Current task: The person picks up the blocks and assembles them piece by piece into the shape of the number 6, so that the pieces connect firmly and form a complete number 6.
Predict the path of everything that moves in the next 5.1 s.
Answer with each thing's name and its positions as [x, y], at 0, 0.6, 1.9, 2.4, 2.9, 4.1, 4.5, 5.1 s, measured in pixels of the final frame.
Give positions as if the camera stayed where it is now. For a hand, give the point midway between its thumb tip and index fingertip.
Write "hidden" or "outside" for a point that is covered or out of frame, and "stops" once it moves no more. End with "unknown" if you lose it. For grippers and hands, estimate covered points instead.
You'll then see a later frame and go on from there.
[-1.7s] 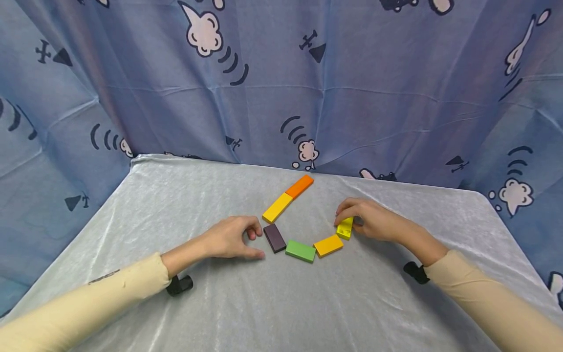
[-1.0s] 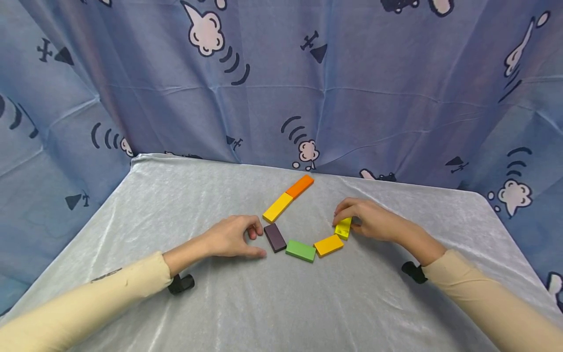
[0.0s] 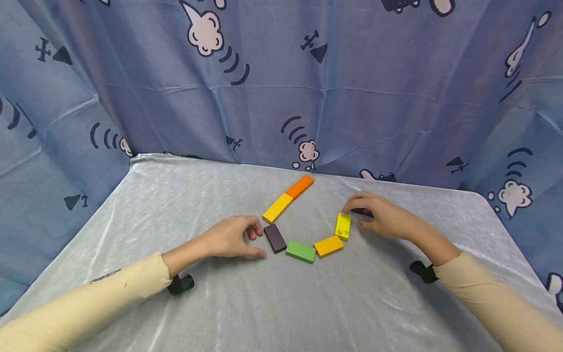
bright purple block: [362, 212] [362, 212] [363, 201] [337, 203] [326, 205] [322, 212] stops
right hand: [360, 218] [381, 206] [374, 205] [350, 207] [338, 208] [334, 215] [335, 215] [339, 215]

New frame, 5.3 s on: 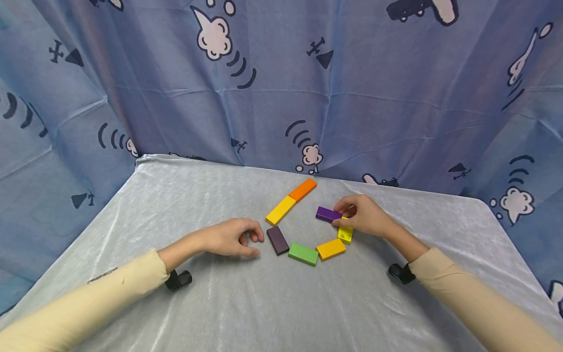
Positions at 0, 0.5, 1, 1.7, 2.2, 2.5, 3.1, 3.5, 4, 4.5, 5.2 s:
light lime green block: [392, 234] [392, 234] [392, 234] [393, 231] [382, 216] [369, 214] [347, 210] [337, 207] [323, 205] [314, 204] [305, 205]
left hand: [269, 248] [269, 248] [269, 248] [265, 244] [275, 228] [277, 232] [280, 235] stops
right hand: [342, 218] [356, 211] [398, 222] [402, 233] [390, 219] [379, 217] [357, 212] [347, 210] [333, 208] [324, 206] [316, 206]

